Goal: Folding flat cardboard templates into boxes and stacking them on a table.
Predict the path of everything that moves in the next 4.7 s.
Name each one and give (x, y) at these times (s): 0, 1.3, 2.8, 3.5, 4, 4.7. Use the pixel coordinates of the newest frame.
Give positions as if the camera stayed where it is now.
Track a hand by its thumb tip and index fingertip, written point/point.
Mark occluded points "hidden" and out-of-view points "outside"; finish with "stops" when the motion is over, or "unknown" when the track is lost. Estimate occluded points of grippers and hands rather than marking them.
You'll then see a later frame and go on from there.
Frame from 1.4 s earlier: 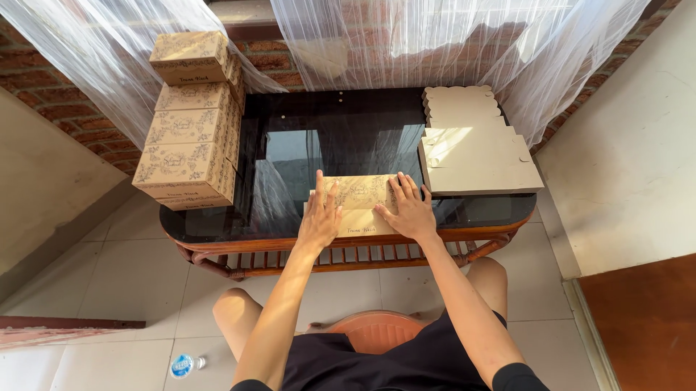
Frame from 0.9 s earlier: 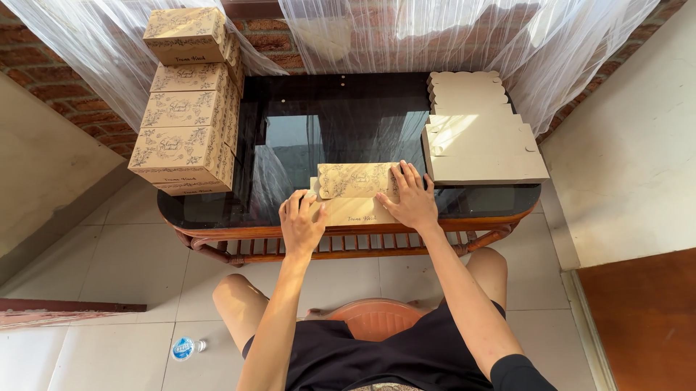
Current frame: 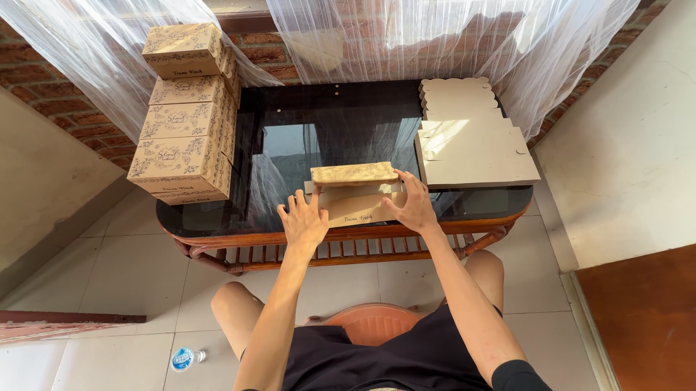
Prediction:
brown cardboard box template: (355, 197) (347, 159) (341, 168) (335, 169) stops
left hand: (321, 211)/(317, 199) (337, 192)/(329, 156) (364, 190)/(346, 170) (363, 186)/(346, 172) (356, 190)/(357, 173) (365, 188)/(356, 176)
right hand: (381, 200)/(393, 173) (396, 194)/(393, 185) (390, 191)/(402, 180) (376, 194)/(374, 176) (368, 200)/(374, 183) (390, 201)/(389, 183)

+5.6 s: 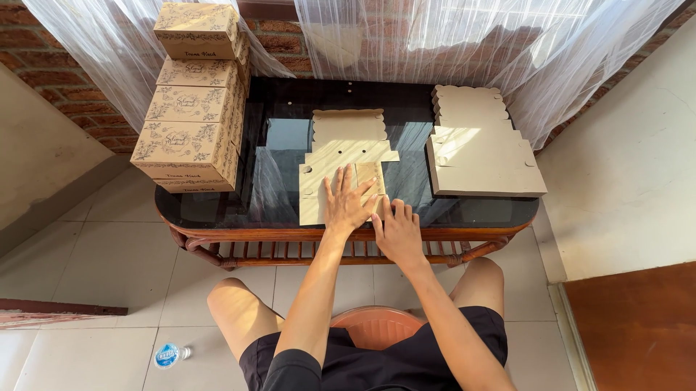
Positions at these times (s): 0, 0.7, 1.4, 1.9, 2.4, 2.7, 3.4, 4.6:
right hand: (373, 216)/(384, 199) (381, 183)/(379, 164) (380, 219)/(386, 202) (390, 198)/(398, 195) (393, 179)/(395, 160) (391, 184)/(377, 160) (387, 178)/(377, 143) (393, 201)/(381, 174)

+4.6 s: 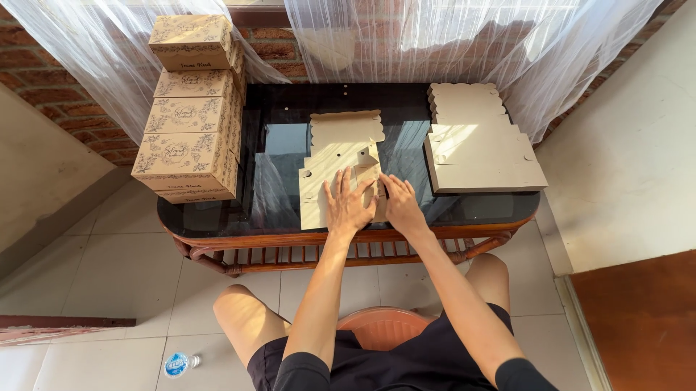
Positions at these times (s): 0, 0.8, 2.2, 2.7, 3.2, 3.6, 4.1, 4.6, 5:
left hand: (376, 199)/(372, 183) (333, 196)/(329, 170) (349, 193)/(354, 190) (315, 209)/(298, 195) (321, 211)/(313, 199) (321, 210)/(310, 202) (323, 204)/(300, 186) (313, 188)/(299, 176) (333, 209)/(330, 191)
right hand: (393, 201)/(380, 175) (340, 219)/(337, 196) (360, 202)/(375, 175) stops

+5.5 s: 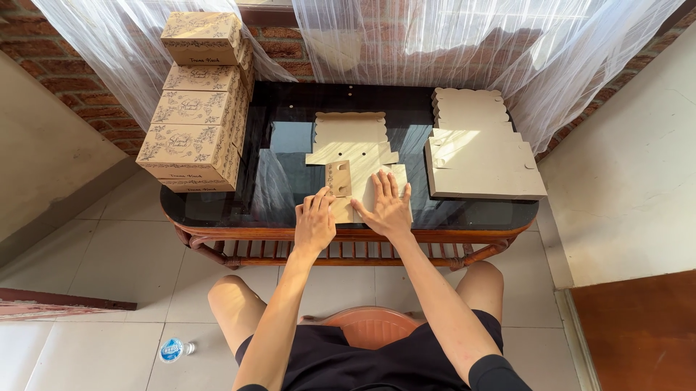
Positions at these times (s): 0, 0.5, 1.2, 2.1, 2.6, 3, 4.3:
left hand: (328, 210)/(333, 201) (333, 213)/(334, 202) (337, 211)/(333, 183) (320, 212)/(322, 203) (318, 183)/(303, 167) (334, 176)/(331, 158) (335, 171)/(326, 164)
right hand: (352, 200)/(372, 176) (347, 204)/(354, 178) (351, 206)/(348, 180) stops

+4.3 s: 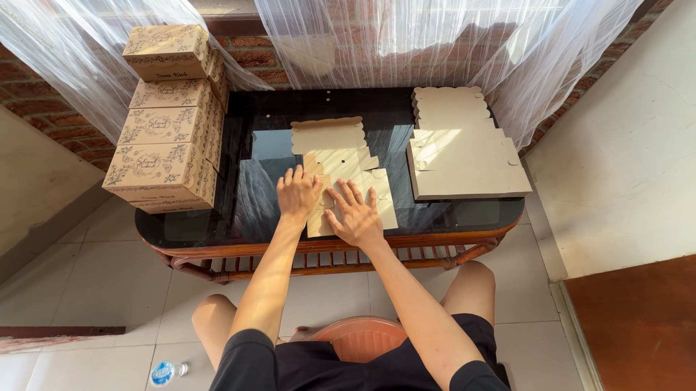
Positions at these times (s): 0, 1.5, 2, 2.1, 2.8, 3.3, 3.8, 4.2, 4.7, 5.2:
left hand: (316, 179)/(307, 173) (319, 164)/(317, 144) (310, 169)/(315, 143) (309, 170)/(311, 141) (314, 146)/(311, 140) (316, 145)/(314, 142) (318, 146)/(314, 139) (320, 153)/(314, 142) (349, 182)/(339, 162) (336, 200)/(324, 177)
right hand: (325, 211)/(327, 189) (325, 208)/(328, 187) (327, 208)/(328, 187) (326, 208)/(328, 186) (326, 208)/(328, 187) (326, 209)/(328, 187) (326, 208)/(328, 185) (327, 210)/(330, 186) (368, 194)/(364, 174) (373, 186)/(366, 177)

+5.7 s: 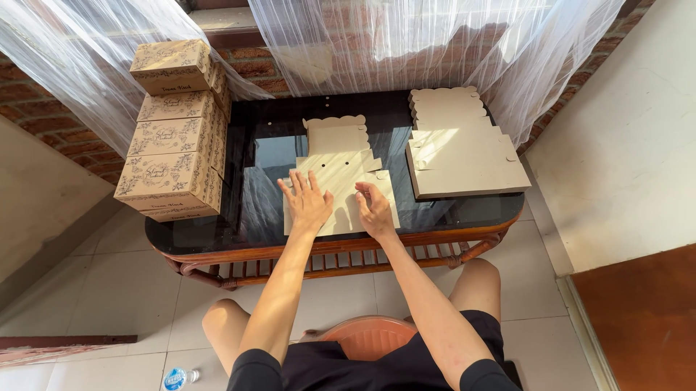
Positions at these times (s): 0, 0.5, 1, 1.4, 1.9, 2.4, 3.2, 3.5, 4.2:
brown cardboard box template: (338, 177) (337, 176) (335, 179) (330, 171) (330, 171) (328, 170) (320, 168) (326, 175) (327, 174)
left hand: (328, 196)/(309, 175) (318, 181)/(306, 160) (350, 242)/(341, 206) (355, 211)/(338, 221) (351, 207)/(340, 196) (382, 193)/(371, 194) (366, 185)/(356, 181) (362, 191)/(355, 187) (365, 197)/(356, 191)
right hand: (359, 192)/(357, 185) (351, 198)/(350, 189) (353, 203)/(348, 200) (392, 191)/(385, 185) (379, 199)/(388, 185) (384, 200)/(387, 188) (393, 200)/(393, 195) (395, 199)/(391, 195) (387, 187)/(392, 182)

